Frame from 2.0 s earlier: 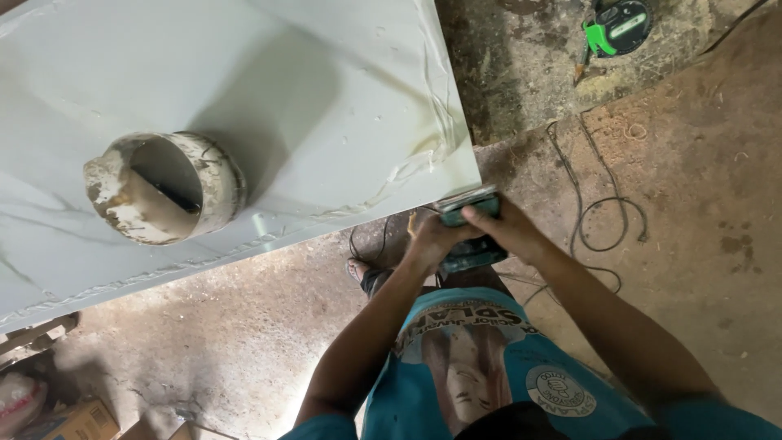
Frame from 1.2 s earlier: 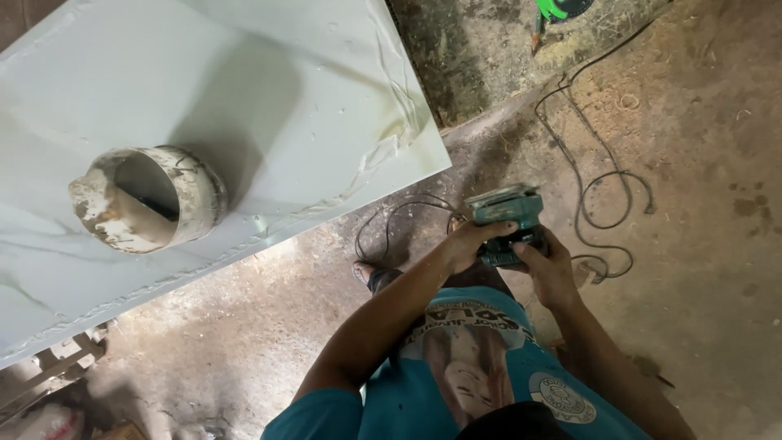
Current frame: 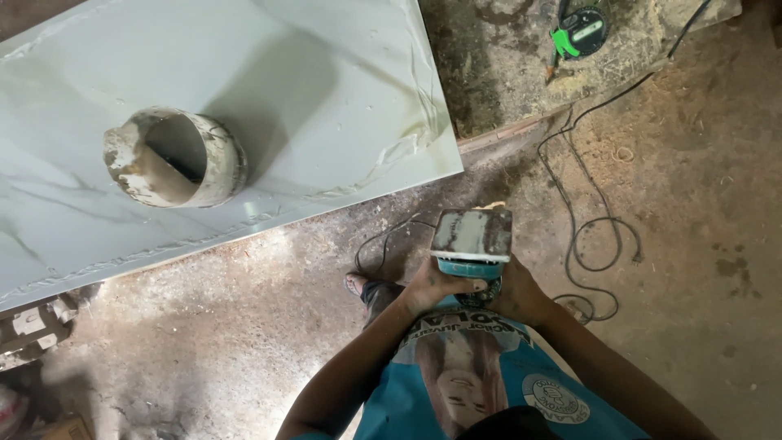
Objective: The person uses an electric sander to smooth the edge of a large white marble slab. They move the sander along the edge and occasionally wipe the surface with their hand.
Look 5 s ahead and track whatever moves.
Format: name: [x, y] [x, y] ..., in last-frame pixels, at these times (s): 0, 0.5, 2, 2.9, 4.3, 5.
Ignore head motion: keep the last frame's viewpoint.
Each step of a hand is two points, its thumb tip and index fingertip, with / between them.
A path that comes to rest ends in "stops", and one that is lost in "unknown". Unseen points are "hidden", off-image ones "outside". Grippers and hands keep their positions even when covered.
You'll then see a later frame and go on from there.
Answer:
teal electric palm sander: [472, 253] [470, 235] [352, 243] [264, 270] [467, 215] [360, 245]
left hand: [488, 293]/[472, 235] [484, 237]/[478, 225] [346, 240]/[362, 237] [255, 265]/[275, 265] [477, 199]/[474, 207] [349, 238]/[363, 239]
right hand: [469, 306]/[492, 236] [485, 270]/[495, 222] [375, 283]/[387, 235] [292, 301]/[292, 250] [489, 253]/[503, 206] [387, 284]/[401, 242]

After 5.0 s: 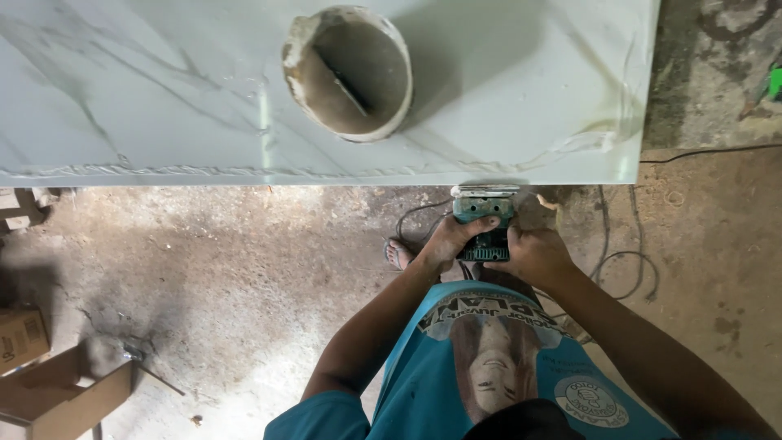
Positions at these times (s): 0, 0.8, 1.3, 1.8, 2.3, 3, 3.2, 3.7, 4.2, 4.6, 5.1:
teal electric palm sander: [484, 221] [340, 220] [468, 222] [591, 225] [578, 223] [393, 219] [346, 219] [290, 221] [381, 221] [310, 219] [199, 219]
left hand: [510, 215]/[493, 217] [351, 210]/[355, 214] [500, 213]/[479, 211] [648, 215]/[599, 209] [624, 213]/[588, 217] [390, 214]/[398, 218] [331, 214]/[348, 217] [284, 219]/[301, 220] [362, 217]/[383, 219] [278, 215]/[307, 223] [156, 215]/[196, 223]
right hand: [488, 267]/[518, 229] [357, 260]/[374, 210] [472, 263]/[498, 215] [589, 268]/[618, 225] [577, 264]/[607, 227] [403, 257]/[434, 230] [361, 259]/[387, 222] [294, 266]/[320, 215] [394, 258]/[420, 216] [333, 257]/[358, 219] [222, 257]/[244, 217]

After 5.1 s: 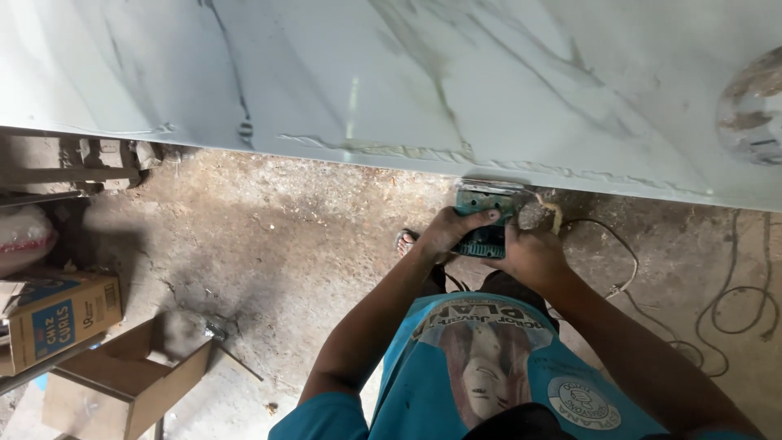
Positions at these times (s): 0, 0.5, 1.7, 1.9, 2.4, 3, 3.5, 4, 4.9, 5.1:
teal electric palm sander: [486, 218] [416, 211] [574, 228] [524, 224] [390, 207] [302, 199] [440, 217] [484, 221] [257, 191] [223, 188]
left hand: [508, 213]/[491, 222] [435, 203]/[428, 207] [623, 226]/[585, 227] [543, 218]/[518, 227] [387, 199]/[391, 216] [298, 188]/[310, 196] [456, 207]/[441, 187] [504, 213]/[487, 218] [237, 179]/[257, 193] [199, 176]/[222, 187]
right hand: [481, 259]/[515, 219] [421, 251]/[447, 203] [565, 269]/[604, 236] [520, 267]/[557, 230] [394, 252]/[425, 211] [315, 241]/[340, 192] [445, 257]/[476, 214] [488, 263]/[519, 223] [273, 235]/[300, 190] [245, 233]/[270, 185]

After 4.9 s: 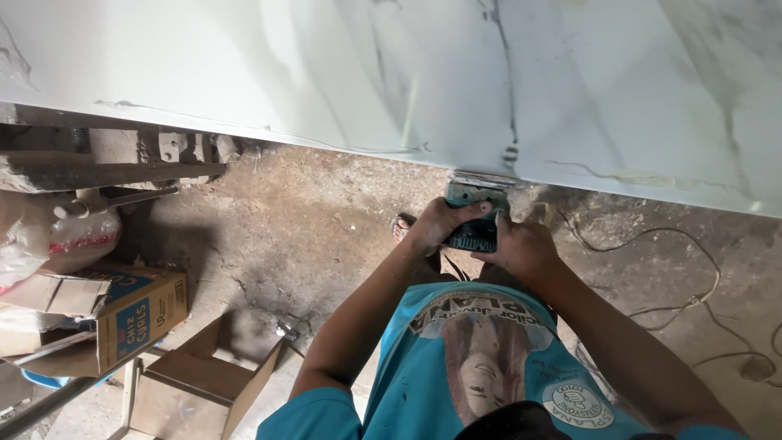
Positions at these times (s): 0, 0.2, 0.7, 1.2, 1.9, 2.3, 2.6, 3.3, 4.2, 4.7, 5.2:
teal electric palm sander: [475, 210] [439, 206] [485, 212] [577, 228] [402, 198] [304, 184] [258, 175] [417, 200] [219, 173] [122, 155] [47, 146]
left hand: [505, 204]/[487, 214] [462, 199]/[450, 207] [508, 207]/[491, 211] [623, 231]/[584, 221] [408, 188]/[405, 193] [298, 173]/[311, 181] [235, 165]/[249, 176] [410, 194]/[414, 191] [145, 146]/[209, 152] [50, 128]/[125, 148] [6, 127]/[53, 145]
right hand: [473, 254]/[504, 208] [441, 250]/[471, 201] [478, 258]/[512, 209] [568, 273]/[605, 225] [403, 244]/[438, 198] [314, 236]/[345, 182] [284, 226]/[309, 175] [425, 253]/[455, 199] [253, 233]/[274, 185] [156, 204]/[171, 156] [71, 199]/[99, 140]

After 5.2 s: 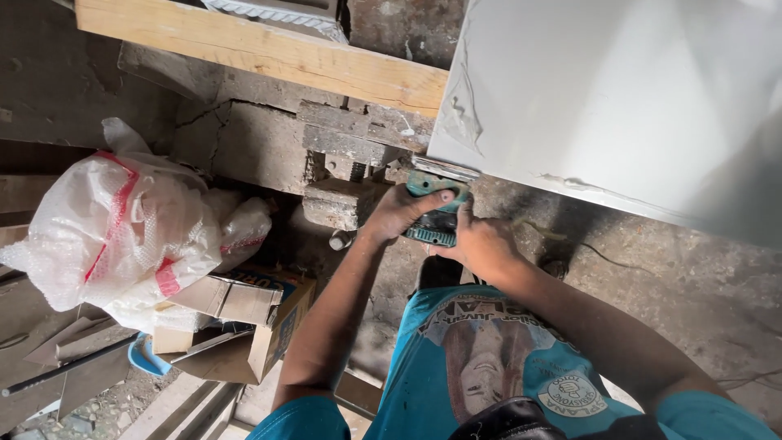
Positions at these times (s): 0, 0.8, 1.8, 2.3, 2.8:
teal electric palm sander: [436, 202] [604, 244] [696, 270] [555, 229] [466, 205]
left hand: [467, 195]/[447, 202] [660, 250]/[582, 243] outside/[694, 262] [582, 228]/[538, 233] [482, 201]/[446, 213]
right hand: [426, 253]/[469, 194] [584, 292]/[635, 249] [657, 315]/[711, 284] [538, 277]/[588, 236] [460, 258]/[497, 205]

